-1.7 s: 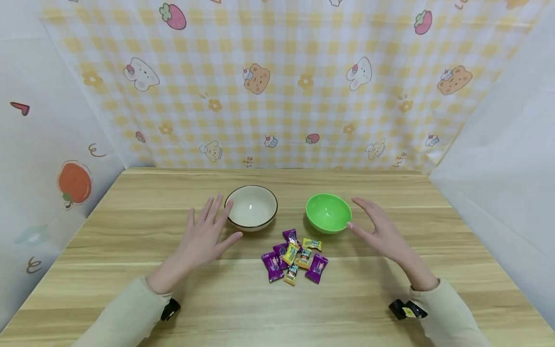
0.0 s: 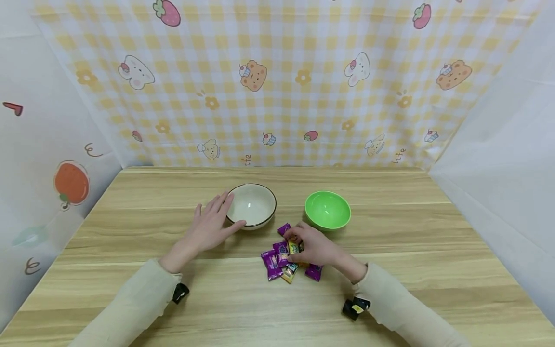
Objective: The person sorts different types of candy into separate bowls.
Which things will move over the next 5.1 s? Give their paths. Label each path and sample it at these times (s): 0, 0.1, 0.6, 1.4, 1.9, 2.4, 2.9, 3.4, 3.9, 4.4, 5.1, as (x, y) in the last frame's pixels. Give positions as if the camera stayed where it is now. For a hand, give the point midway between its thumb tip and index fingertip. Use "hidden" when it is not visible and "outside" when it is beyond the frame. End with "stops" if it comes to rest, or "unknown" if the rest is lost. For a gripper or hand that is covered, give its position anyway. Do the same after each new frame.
yellow wrapped candy: (294, 249) (294, 249) (294, 250) (300, 243) (298, 220) (279, 199) (252, 215) stops
right hand: (283, 250) (283, 251) (284, 250) (285, 248) (287, 217) (270, 189) (259, 182) (279, 214) (288, 254) (286, 264) (285, 272)

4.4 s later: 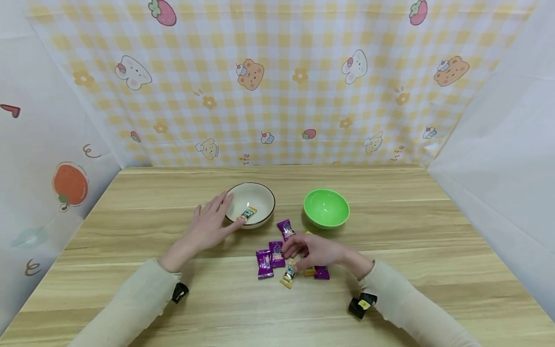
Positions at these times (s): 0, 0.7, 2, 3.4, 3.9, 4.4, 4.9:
yellow wrapped candy: (290, 274) (290, 268) (295, 244) (244, 211) stops
right hand: (284, 262) (284, 271) (290, 246) (270, 203) (297, 248) (300, 260) (298, 265)

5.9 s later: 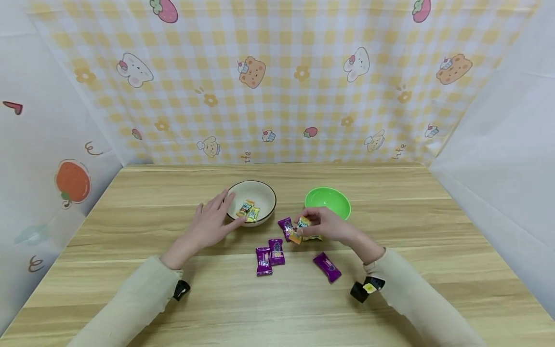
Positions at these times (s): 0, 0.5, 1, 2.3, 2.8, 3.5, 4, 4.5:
yellow-orange wrapped candy: (300, 229) (283, 201) (251, 208) stops
yellow wrapped candy: (312, 237) (312, 237) (312, 237) (312, 237) (305, 238) (304, 246) (299, 232) (280, 202)
right hand: (294, 229) (279, 200) (264, 189) (297, 236) (297, 238) (294, 246) (294, 232) (275, 202)

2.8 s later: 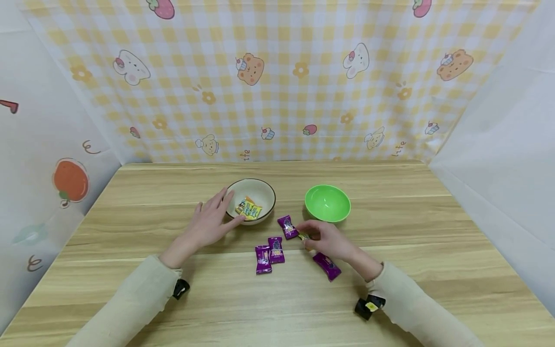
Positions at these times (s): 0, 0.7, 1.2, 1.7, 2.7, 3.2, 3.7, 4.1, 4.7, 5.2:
yellow wrapped candy: (304, 237) (303, 245) (298, 231) (279, 200) (257, 209) stops
right hand: (296, 237) (293, 244) (293, 231) (274, 200) (295, 196) (325, 201) (331, 207) stops

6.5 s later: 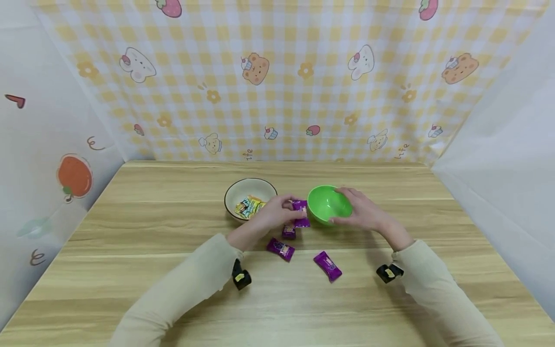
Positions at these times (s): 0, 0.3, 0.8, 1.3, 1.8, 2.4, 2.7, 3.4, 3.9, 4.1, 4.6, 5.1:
purple wrapped candy: (301, 213) (311, 200) (325, 213) stops
purple wrapped candy: (281, 249) (281, 249) (281, 249) (281, 249) (281, 249) (281, 246) (285, 242) (295, 214) (311, 203) (316, 196) (323, 207) (323, 207)
left hand: (302, 209) (313, 196) (327, 184) (306, 210) (285, 241) (283, 251) (285, 248) (297, 213) (312, 201) (318, 196) (328, 189) (307, 203)

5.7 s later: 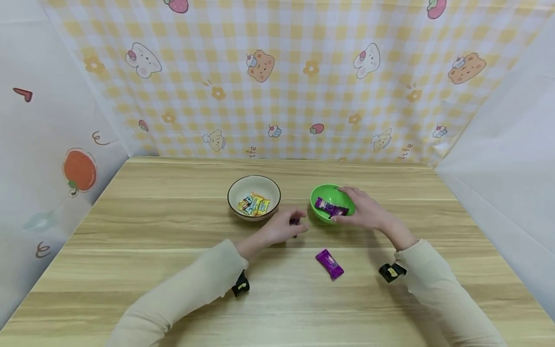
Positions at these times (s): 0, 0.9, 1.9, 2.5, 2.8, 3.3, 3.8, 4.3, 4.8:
purple wrapped candy: (294, 224) (296, 234) (300, 224) (313, 200) (325, 207) stops
left hand: (304, 222) (295, 238) (301, 224) (315, 198) (319, 198) (317, 216) (325, 252) (329, 260) (330, 262)

